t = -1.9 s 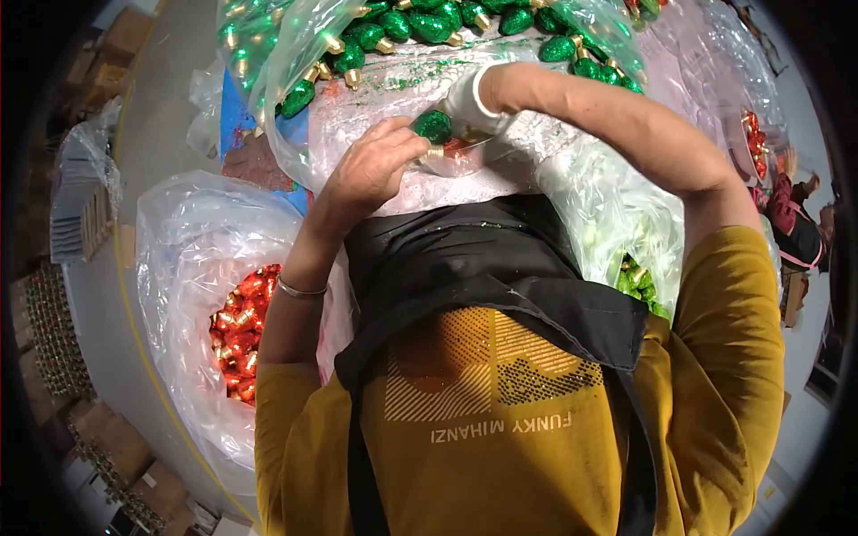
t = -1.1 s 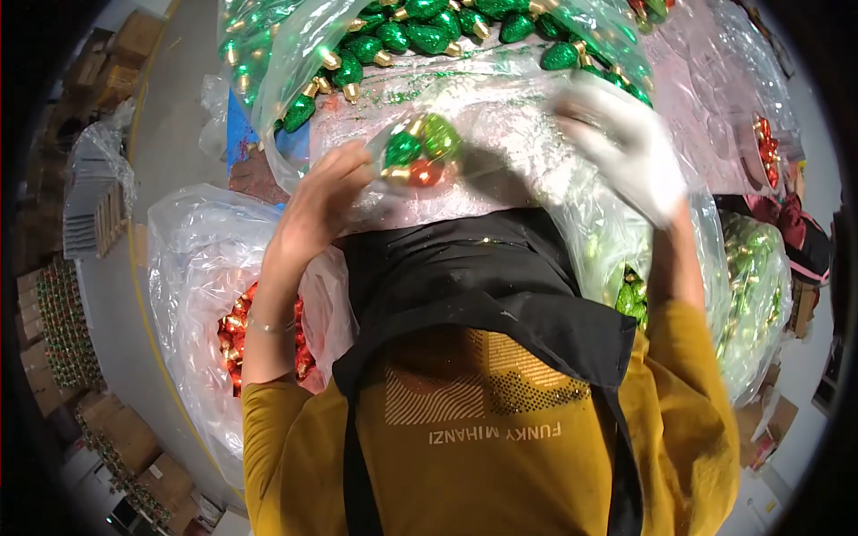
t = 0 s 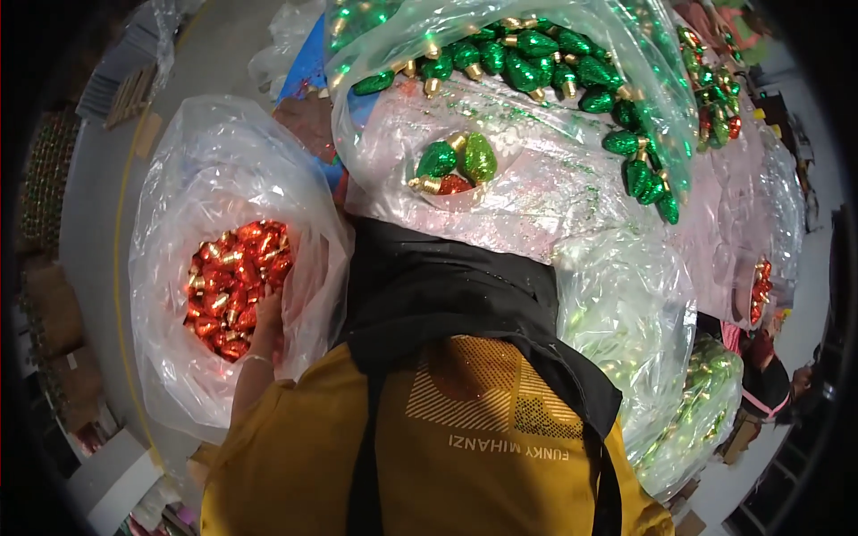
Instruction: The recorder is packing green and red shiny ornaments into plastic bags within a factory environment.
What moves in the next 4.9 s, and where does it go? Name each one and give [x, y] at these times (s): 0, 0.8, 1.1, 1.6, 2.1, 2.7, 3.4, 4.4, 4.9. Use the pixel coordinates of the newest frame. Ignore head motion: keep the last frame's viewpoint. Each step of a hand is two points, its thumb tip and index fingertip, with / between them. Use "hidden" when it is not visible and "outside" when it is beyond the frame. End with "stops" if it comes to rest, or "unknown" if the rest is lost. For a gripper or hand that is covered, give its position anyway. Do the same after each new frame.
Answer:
clear plastic tub: [453, 166] [453, 166] [453, 166] [455, 160] [449, 138] [443, 139] [454, 146] [453, 150] [457, 164]
dark green glitter bulb ornament: [436, 162] hidden hidden hidden [454, 125] [452, 148] hidden hidden hidden
red glitter bulb ornament: hidden [483, 141] [486, 139] [485, 143] [480, 107] [448, 114] [489, 106] [478, 117] [472, 123]
lime green glitter bulb ornament: hidden [537, 150] [530, 158] [523, 133] [498, 102] [420, 121] [448, 131] [431, 123] [438, 136]
dark green glitter bulb ornament: hidden hidden hidden hidden hidden hidden hidden [476, 136] [467, 173]
left hand: [279, 304]/[278, 291] [468, 162]/[492, 113] [460, 146]/[483, 125] [472, 158]/[477, 132] [473, 104]/[470, 93] [451, 101]/[456, 97] [469, 107]/[464, 99] [442, 189]/[442, 161] [439, 189]/[444, 184]
right hand: [598, 364]/[598, 359] [558, 104]/[541, 101] [537, 99]/[530, 102] [540, 84]/[527, 85] [535, 72]/[531, 75] [470, 124]/[473, 108] [450, 146]/[458, 137] [484, 130]/[467, 94] [484, 175]/[479, 172]

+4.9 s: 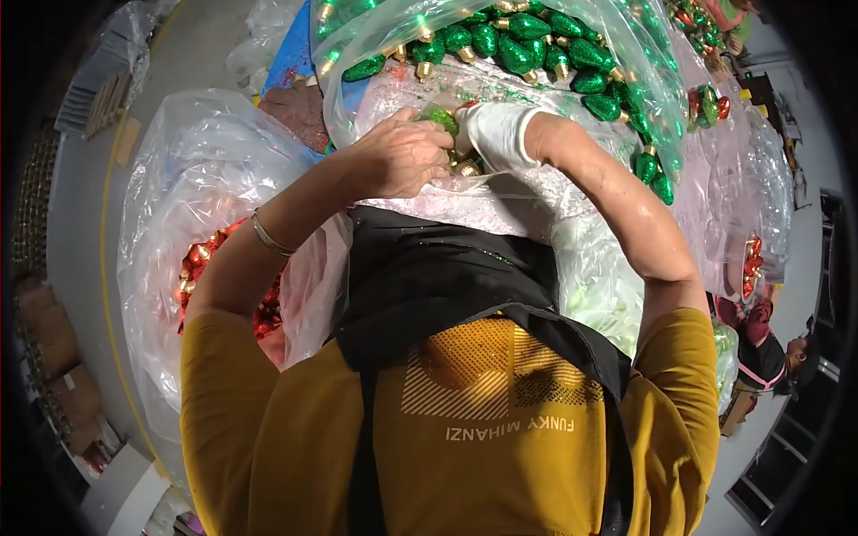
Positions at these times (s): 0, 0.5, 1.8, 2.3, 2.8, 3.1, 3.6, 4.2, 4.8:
clear plastic tub: [453, 150] [459, 147] [496, 177] [430, 136] [447, 124] stops
red glitter bulb ornament: [468, 109] [466, 108] [505, 140] [473, 113] [442, 89] stops
dark green glitter bulb ornament: [463, 158] [481, 130] [494, 180] [433, 124] [468, 115] stops
plastic bag of lime green ornaments: [601, 288] [601, 288] [585, 357] [575, 347] [582, 353] [587, 349] [614, 379] [639, 366] [619, 355]
left hand: [437, 175]/[442, 170] [441, 165]/[440, 157] [471, 188]/[512, 151] [417, 136]/[439, 94] [553, 147]/[568, 125] [601, 351]/[630, 331] [602, 313]/[620, 292] [658, 294]/[654, 296] [678, 342]/[672, 351]
right hand: [481, 159]/[476, 157] [490, 116]/[485, 101] [597, 349]/[605, 349] [623, 301]/[629, 294] [629, 363]/[644, 363] [651, 347]/[654, 341] [628, 456]/[627, 419] [758, 430]/[759, 416] [707, 331]/[708, 338]

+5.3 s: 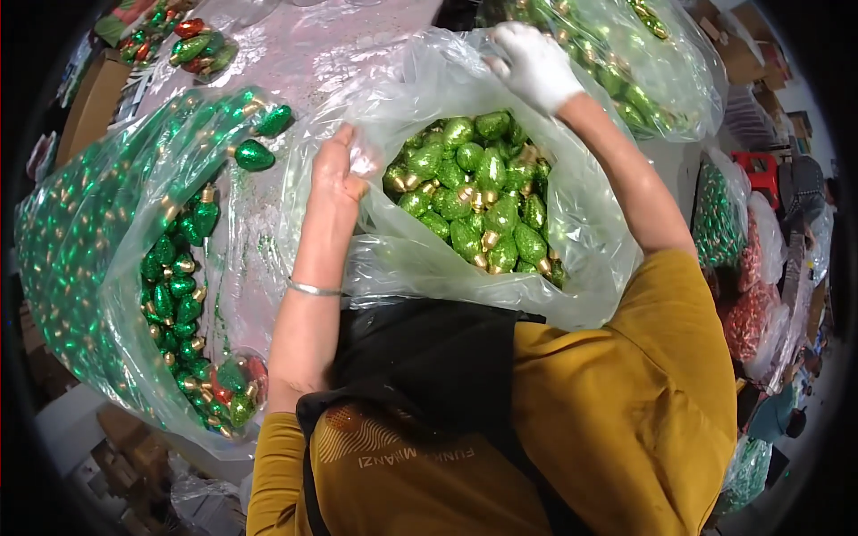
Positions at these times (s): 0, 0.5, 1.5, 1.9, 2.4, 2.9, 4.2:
plastic bag of lime green ornaments: [472, 188] [493, 190] [407, 217] stops
red glitter bulb ornament: hidden hidden hidden hidden [279, 494] [228, 394] [251, 405]
dark green glitter bulb ornament: hidden hidden [239, 182] [231, 132] [218, 275] [186, 402] [218, 417]
lime green glitter bulb ornament: hidden hidden hidden hidden [261, 253] [200, 373] [226, 385]
left hand: [349, 119]/[366, 119] [362, 143]/[342, 123] [315, 491]/[313, 484] [373, 436]/[369, 440] [283, 483]/[268, 488] [240, 398]/[216, 393] [271, 405]/[250, 400]
right hand: [495, 63]/[494, 51] [554, 180]/[555, 173] [387, 188]/[382, 172] [269, 124]/[271, 112] [220, 264]/[209, 229] [182, 405]/[167, 378] [211, 403]/[206, 386]

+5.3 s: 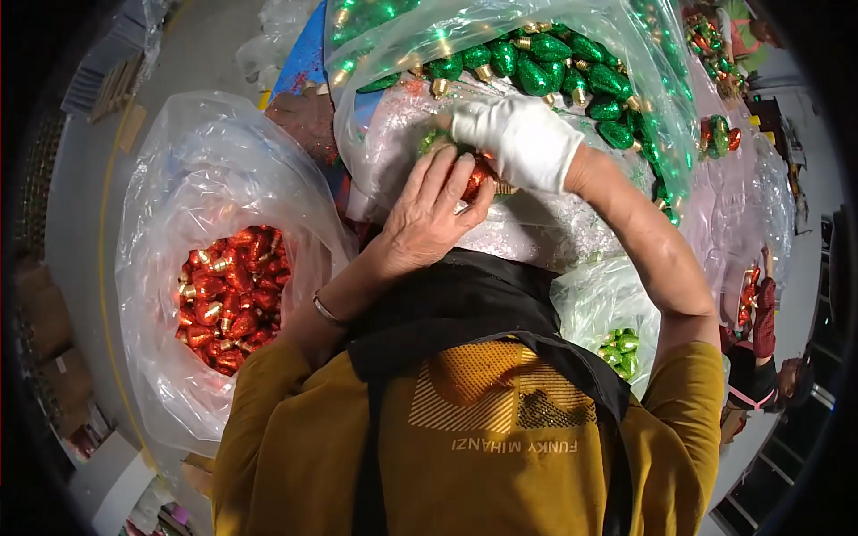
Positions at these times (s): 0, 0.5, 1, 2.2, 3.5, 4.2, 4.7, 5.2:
clear plastic tub: [466, 172] [470, 155] [470, 158] [734, 189] [698, 70] hidden hidden hidden
red glitter bulb ornament: [473, 177] [479, 164] [488, 171] [746, 181] hidden hidden hidden hidden
dark green glitter bulb ornament: hidden [473, 125] [466, 122] [760, 188] hidden hidden hidden hidden
clear plastic tub: hidden hidden hidden hidden [712, 129] [710, 126] [767, 156] [549, 182]
left hand: [471, 205]/[487, 178] [488, 192]/[483, 159] [495, 184]/[482, 139] [326, 143]/[325, 135] [262, 178]/[259, 184] [251, 203]/[243, 205] [258, 187]/[264, 200] [509, 226]/[530, 188]
right hand: [473, 147]/[462, 124] [495, 86]/[498, 101] [483, 101]/[492, 74] [747, 201]/[747, 198] [735, 143]/[741, 142] [712, 117]/[727, 117] [776, 141]/[774, 132] [608, 201]/[606, 176]

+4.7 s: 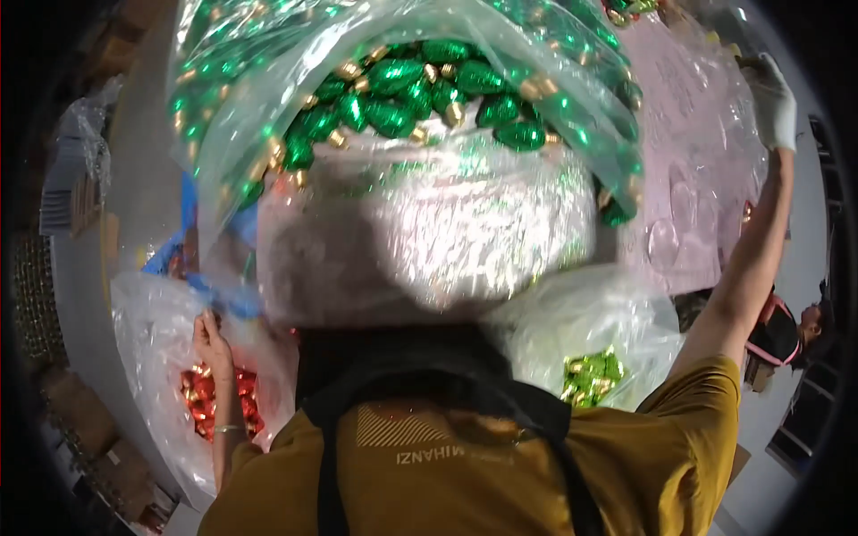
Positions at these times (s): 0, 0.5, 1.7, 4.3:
clear plastic tub: [737, 94] [425, 244] [417, 232] [417, 232]
clear plastic tub: hidden [474, 295] [516, 244] [516, 244]
left hand: [206, 313]/[217, 318] [382, 324]/[379, 291] [221, 264]/[218, 260] [270, 351]/[253, 343]
right hand: [744, 68]/[739, 56] [478, 273]/[461, 251] [506, 308]/[503, 299] [591, 356]/[592, 350]

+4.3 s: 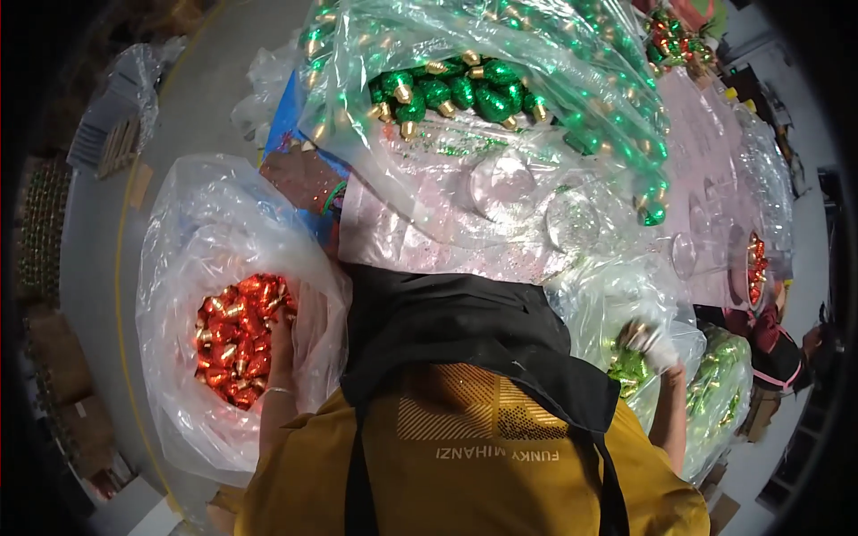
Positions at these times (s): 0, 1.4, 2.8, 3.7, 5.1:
clear plastic tub: [503, 185] [503, 185] [460, 240] [462, 233] [459, 224]
red glitter bulb ornament: [279, 306] [543, 171] [481, 243] [497, 232] [469, 238]
lime green glitter bulb ornament: [630, 351] [601, 184] [460, 249] [469, 247] [437, 223]
dark green glitter bulb ornament: hidden [560, 133] hidden [460, 211] [463, 209]
left hand: [294, 318]/[275, 307] [533, 198]/[539, 142] [432, 275]/[446, 265] [430, 276]/[435, 262] [432, 241]/[423, 236]
right hand: [627, 337]/[627, 335] [573, 151]/[563, 119] [459, 228]/[457, 217] [473, 217]/[468, 215] [458, 206]/[454, 190]

